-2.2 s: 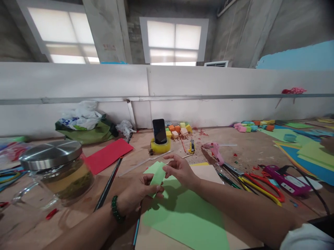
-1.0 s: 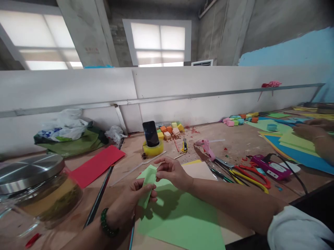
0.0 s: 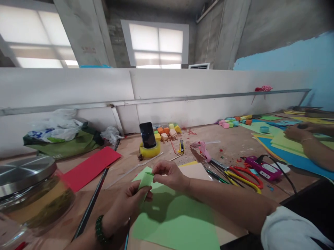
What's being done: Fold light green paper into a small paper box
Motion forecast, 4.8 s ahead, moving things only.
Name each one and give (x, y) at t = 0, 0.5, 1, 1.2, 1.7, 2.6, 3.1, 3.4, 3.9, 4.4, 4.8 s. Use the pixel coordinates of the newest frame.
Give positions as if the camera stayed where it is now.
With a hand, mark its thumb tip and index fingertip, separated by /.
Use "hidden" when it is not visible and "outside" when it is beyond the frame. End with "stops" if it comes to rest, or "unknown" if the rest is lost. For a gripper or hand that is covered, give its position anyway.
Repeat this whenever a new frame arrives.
small folded light green paper: (146, 183) (149, 187) (143, 185) (143, 186) (143, 189) (146, 180) (148, 182) (150, 181) (150, 183) (149, 188) (144, 191)
left hand: (153, 187)/(151, 194) (155, 192)/(146, 202) (151, 186)/(149, 192) (152, 188)/(149, 195) (154, 190)/(149, 196) (143, 180)/(144, 183) (146, 183)/(148, 188) (143, 179)/(145, 188) (147, 184)/(140, 193) (151, 190)/(144, 193) (151, 193)/(150, 199)
right hand: (149, 180)/(153, 176) (154, 180)/(158, 181) (152, 176)/(152, 168) (150, 181)/(152, 168) (148, 183)/(151, 171) (148, 192)/(147, 183) (148, 194)/(154, 194) (152, 191)/(157, 191) (157, 189)/(161, 188) (152, 195)/(155, 191) (150, 185)/(149, 173)

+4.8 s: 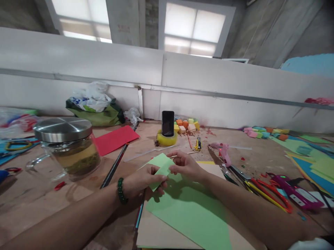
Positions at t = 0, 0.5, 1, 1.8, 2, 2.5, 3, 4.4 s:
small folded light green paper: (162, 173) (161, 172) (169, 174) (170, 177) stops
left hand: (171, 177)/(166, 182) (171, 178)/(163, 181) (169, 189)/(174, 174) (169, 197)/(172, 202) (169, 199)/(172, 203) (169, 200)/(171, 203) (167, 198)/(171, 201) (168, 201)/(171, 205)
right hand: (168, 169)/(167, 158) (168, 169)/(166, 158) (176, 172)/(172, 163) (179, 174)/(174, 166) (176, 176)/(176, 176) (170, 174)/(177, 173) (170, 176)/(181, 173) (173, 173)/(177, 172)

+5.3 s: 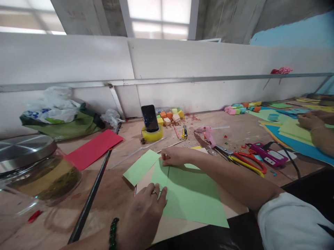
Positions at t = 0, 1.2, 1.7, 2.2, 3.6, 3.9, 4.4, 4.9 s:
small folded light green paper: (161, 175) (161, 177) (160, 175) (161, 172) (159, 168) (158, 167) (159, 167) (151, 160)
left hand: (152, 203)/(165, 190) (154, 200)/(165, 190) (161, 198)/(166, 194) (164, 197)/(161, 194) (153, 185)/(165, 181) (153, 184)/(165, 180) (157, 186)/(165, 182) (148, 167)/(144, 152)
right hand: (164, 166)/(164, 162) (158, 171)/(163, 161) (161, 164)/(165, 162) (157, 157)/(163, 161) (168, 164)/(159, 154) (167, 164)/(159, 153) (168, 158)/(163, 152) (159, 155)/(159, 157)

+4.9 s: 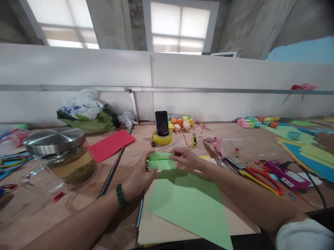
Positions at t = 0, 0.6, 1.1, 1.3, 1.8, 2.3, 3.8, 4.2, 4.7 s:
small folded light green paper: (161, 162) (162, 162) (167, 176) (164, 171) (162, 174) (161, 175) (160, 170) (160, 169) (162, 173)
left hand: (158, 168)/(156, 153) (159, 161)/(156, 155) (158, 170)/(158, 154) (161, 177)/(160, 163) (154, 167)/(159, 156) (152, 177)/(160, 177) (146, 205)/(155, 208) (147, 205)/(153, 207) (160, 188)/(163, 167)
right hand: (169, 158)/(169, 160) (169, 157)/(170, 151) (168, 170)/(166, 173) (170, 166)/(171, 171) (174, 173)/(170, 177) (167, 171)/(162, 168) (173, 166)/(163, 159) (172, 166)/(162, 156) (167, 173)/(168, 165)

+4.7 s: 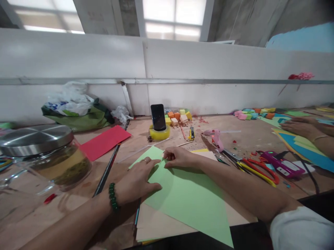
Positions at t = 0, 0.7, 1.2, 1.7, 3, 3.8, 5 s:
small folded light green paper: (159, 169) (155, 171) (157, 162) (154, 161) (157, 160) (158, 160) (155, 151)
left hand: (158, 184)/(160, 163) (155, 161)/(151, 148) (156, 162)/(157, 157) (157, 161)/(155, 153) (152, 162)/(154, 157) (155, 157)/(154, 146) (154, 158)/(154, 162)
right hand: (165, 168)/(165, 161) (165, 163)/(166, 165) (168, 159)/(159, 160) (167, 157)/(159, 159) (174, 152)/(159, 157) (171, 160)/(160, 163) (164, 153)/(168, 160)

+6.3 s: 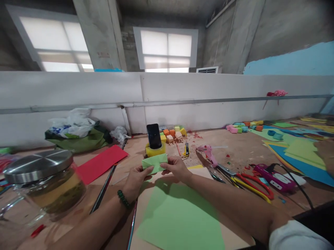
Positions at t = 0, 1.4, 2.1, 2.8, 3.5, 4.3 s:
right hand: (159, 165)/(159, 165) (160, 170)/(160, 168) stops

